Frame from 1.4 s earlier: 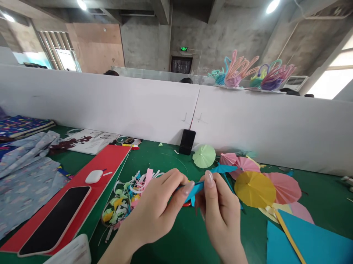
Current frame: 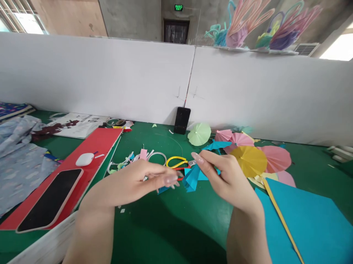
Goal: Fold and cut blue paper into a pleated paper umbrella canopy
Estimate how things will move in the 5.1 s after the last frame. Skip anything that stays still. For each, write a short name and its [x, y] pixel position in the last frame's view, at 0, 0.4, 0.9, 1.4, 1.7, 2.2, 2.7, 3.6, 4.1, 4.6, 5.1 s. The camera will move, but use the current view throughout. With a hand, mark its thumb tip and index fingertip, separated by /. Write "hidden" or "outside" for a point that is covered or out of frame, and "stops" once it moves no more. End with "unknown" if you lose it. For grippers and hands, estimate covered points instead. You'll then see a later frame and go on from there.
folded blue paper canopy: [193, 177] [182, 189] [176, 187] [177, 174] [189, 168] [182, 174] [176, 176] [181, 179] [191, 167] [188, 165] [191, 152]
left hand: [174, 179]/[184, 182] [187, 177]/[185, 191] [179, 178]/[167, 190] [173, 182]/[163, 188] [179, 194]/[185, 182] [183, 160]/[173, 172] [181, 156]/[172, 176] [183, 160]/[175, 183] [187, 162]/[180, 180] [183, 155]/[176, 175] [180, 159]/[182, 175]
right hand: [196, 158]/[214, 174] [183, 167]/[196, 183] [181, 164]/[195, 181] [183, 157]/[196, 177] [196, 149]/[204, 170] [188, 156]/[191, 172] [184, 156]/[185, 171] [188, 155]/[186, 172] [193, 155]/[189, 172] [190, 156]/[185, 170] [189, 157]/[184, 165]

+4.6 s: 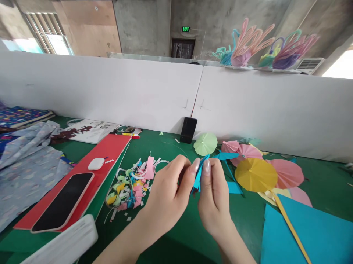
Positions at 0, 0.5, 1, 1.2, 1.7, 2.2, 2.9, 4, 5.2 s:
folded blue paper canopy: [199, 174] [202, 161] [199, 174] [201, 177] [201, 176] [205, 177] [201, 171] [177, 167] [188, 172]
left hand: [194, 164]/[188, 183] [191, 167]/[193, 182] [196, 172]/[196, 186] [199, 179]/[197, 187] [198, 182]/[186, 196] [204, 187]/[195, 201] [200, 175]/[198, 187] [184, 168]/[170, 183] [199, 184]/[173, 195]
right hand: [201, 165]/[197, 178] [200, 166]/[196, 173] [203, 166]/[212, 186] [203, 164]/[214, 185] [206, 164]/[207, 185] [213, 161]/[212, 178] [204, 160]/[198, 162] [182, 181]/[189, 194] [179, 200]/[171, 206]

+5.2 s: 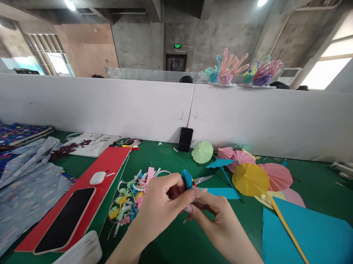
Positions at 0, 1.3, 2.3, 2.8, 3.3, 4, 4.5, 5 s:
folded blue paper canopy: [188, 180] [186, 182] [190, 202] [185, 217] [197, 214] [196, 194] [202, 196] [234, 206]
left hand: [198, 190]/[176, 201] [193, 178]/[203, 191] [194, 196]/[203, 200] [189, 209]/[196, 210] [209, 228]/[212, 205] [201, 191]/[209, 190] [179, 171]/[184, 174] [191, 184]/[189, 178]
right hand: [181, 206]/[174, 212] [183, 194]/[178, 211] [190, 219]/[186, 233] [196, 226]/[179, 242] [205, 220]/[198, 227] [199, 208]/[191, 208] [204, 206]/[200, 216] [237, 215]/[228, 221]

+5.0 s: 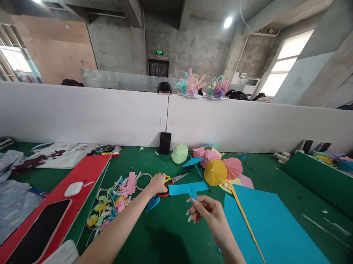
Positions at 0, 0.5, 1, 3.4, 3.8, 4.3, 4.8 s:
folded blue paper canopy: [192, 194] [193, 194] [141, 198] [129, 175] [129, 170] [131, 171] [136, 175]
scissors with red and yellow handles: [170, 182] [159, 165] [136, 174] [88, 186] [100, 191] [109, 194] [118, 197]
left hand: [169, 184]/[168, 179] [160, 170]/[158, 168] [147, 172]/[151, 170] [97, 188]/[95, 173] [90, 202]/[98, 192] [96, 207]/[102, 202] [98, 209]/[107, 205]
right hand: [192, 199]/[189, 205] [193, 200]/[190, 207] [142, 203]/[144, 209] [127, 181]/[123, 181] [129, 175]/[124, 175] [130, 176]/[126, 183] [137, 182]/[129, 190]

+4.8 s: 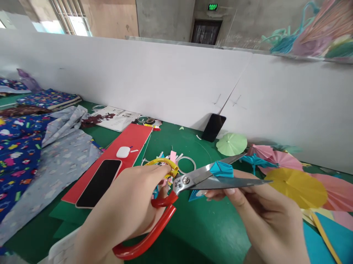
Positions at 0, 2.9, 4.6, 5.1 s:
folded blue paper canopy: [222, 172] [233, 176] [170, 183] [167, 184]
scissors with red and yellow handles: [178, 185] hidden [150, 209] [150, 206]
right hand: [224, 183]/[215, 195] [232, 183]/[228, 199] [169, 186]/[167, 188] [166, 188]/[163, 187]

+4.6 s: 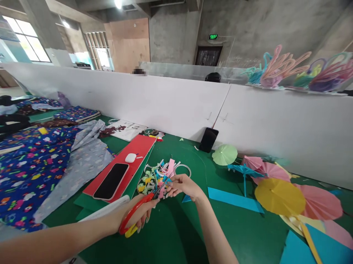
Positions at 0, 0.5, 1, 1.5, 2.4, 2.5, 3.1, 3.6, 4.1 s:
folded blue paper canopy: [167, 182] [165, 184] [174, 185] [171, 179] [173, 181] [170, 179] [166, 176] [164, 171] [163, 171]
scissors with red and yellow handles: [149, 199] [150, 201] [147, 197] [150, 201] [153, 197] [154, 197] [145, 184] [144, 188] [145, 187]
left hand: [160, 197]/[150, 215] [158, 201]/[155, 212] [155, 192]/[150, 210] [157, 188]/[153, 217] [151, 178]/[160, 212] [151, 178]/[159, 211] [143, 170]/[148, 194] [145, 172]/[149, 197] [147, 171]/[144, 204]
right hand: [165, 183]/[164, 186] [163, 187]/[162, 187] [172, 185]/[170, 186] [170, 179]/[167, 178] [171, 177]/[166, 175] [168, 176]/[164, 174] [163, 176]/[160, 173] [161, 172]/[160, 167] [161, 173]/[157, 169]

